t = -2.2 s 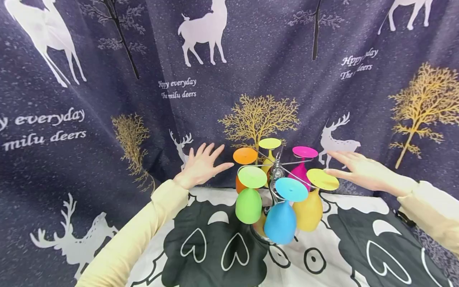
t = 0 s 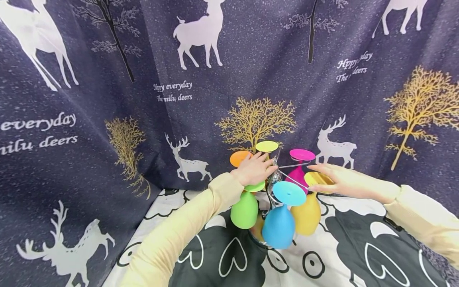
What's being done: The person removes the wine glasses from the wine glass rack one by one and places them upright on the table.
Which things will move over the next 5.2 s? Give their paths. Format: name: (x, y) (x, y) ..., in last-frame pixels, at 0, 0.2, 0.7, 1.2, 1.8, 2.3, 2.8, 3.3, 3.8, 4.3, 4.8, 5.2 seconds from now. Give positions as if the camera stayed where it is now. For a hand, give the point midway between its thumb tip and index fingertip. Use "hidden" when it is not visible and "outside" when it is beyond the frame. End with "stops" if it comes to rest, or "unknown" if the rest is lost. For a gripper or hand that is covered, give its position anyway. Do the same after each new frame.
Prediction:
golden yellow plastic wine glass: (310, 206) (309, 205) (311, 206) (311, 205) (309, 208) (305, 205) (303, 195) (306, 192) (316, 193) (322, 201) (324, 216) (322, 225)
right hand: (310, 177) (308, 180) (308, 184) (309, 180) (302, 182) (294, 175) (293, 164) (300, 163) (312, 166) (321, 170) (333, 184) (336, 192)

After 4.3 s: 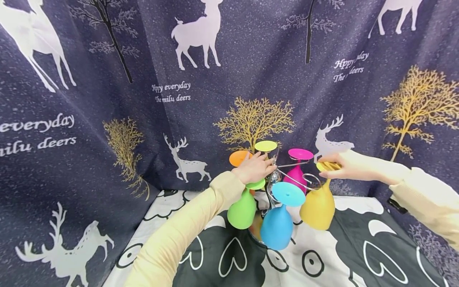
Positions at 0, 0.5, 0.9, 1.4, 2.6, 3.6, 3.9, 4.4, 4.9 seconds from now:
golden yellow plastic wine glass: (321, 199) (322, 215) (321, 223) (319, 238) (301, 251) (295, 248) (295, 243) (296, 240) (294, 234)
right hand: (320, 169) (332, 183) (335, 191) (334, 205) (317, 220) (311, 220) (311, 218) (314, 216) (314, 215)

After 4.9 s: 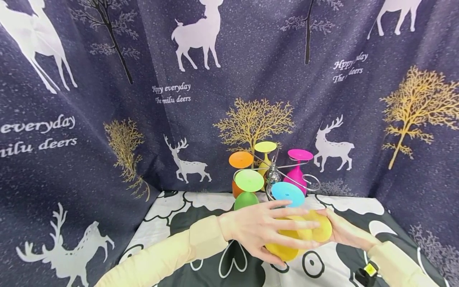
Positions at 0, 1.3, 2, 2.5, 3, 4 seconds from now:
golden yellow plastic wine glass: (294, 234) (293, 238) (289, 248) (281, 255) (271, 260) (250, 256)
left hand: (301, 260) (300, 258) (294, 266) (286, 271) (275, 273) (254, 268)
right hand: (313, 215) (308, 223) (307, 223) (315, 204) (318, 189) (304, 175)

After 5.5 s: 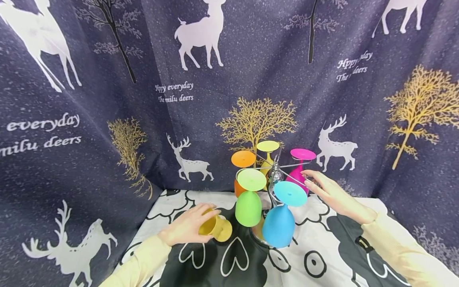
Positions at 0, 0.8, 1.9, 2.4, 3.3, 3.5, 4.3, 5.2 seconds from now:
golden yellow plastic wine glass: (214, 227) (192, 208) (183, 201) (179, 203) stops
left hand: (216, 226) (195, 202) (186, 191) (183, 191) (181, 185) (181, 185) (187, 180) (212, 162)

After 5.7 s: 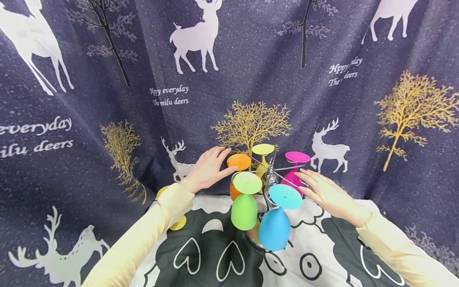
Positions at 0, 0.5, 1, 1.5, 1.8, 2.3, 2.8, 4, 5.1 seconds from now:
left hand: (232, 159) (256, 158) (270, 159) (275, 161) unknown
right hand: (299, 183) (299, 183) (299, 183) (300, 183) (299, 182) (300, 177) (296, 159) (286, 157) (291, 156)

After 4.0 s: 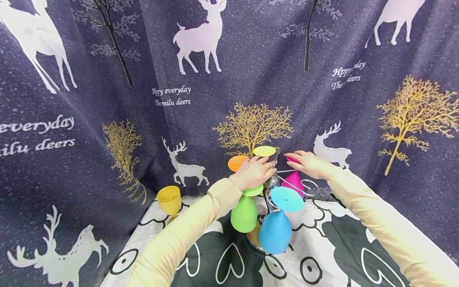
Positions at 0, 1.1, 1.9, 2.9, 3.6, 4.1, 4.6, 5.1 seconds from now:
magenta plastic wine glass: (294, 177) (299, 179) (301, 180) (286, 176) (286, 170) (294, 171) (307, 176) (311, 180)
right hand: (287, 160) (293, 158) (294, 158) (278, 154) (279, 150) (289, 149) (302, 152) (308, 156)

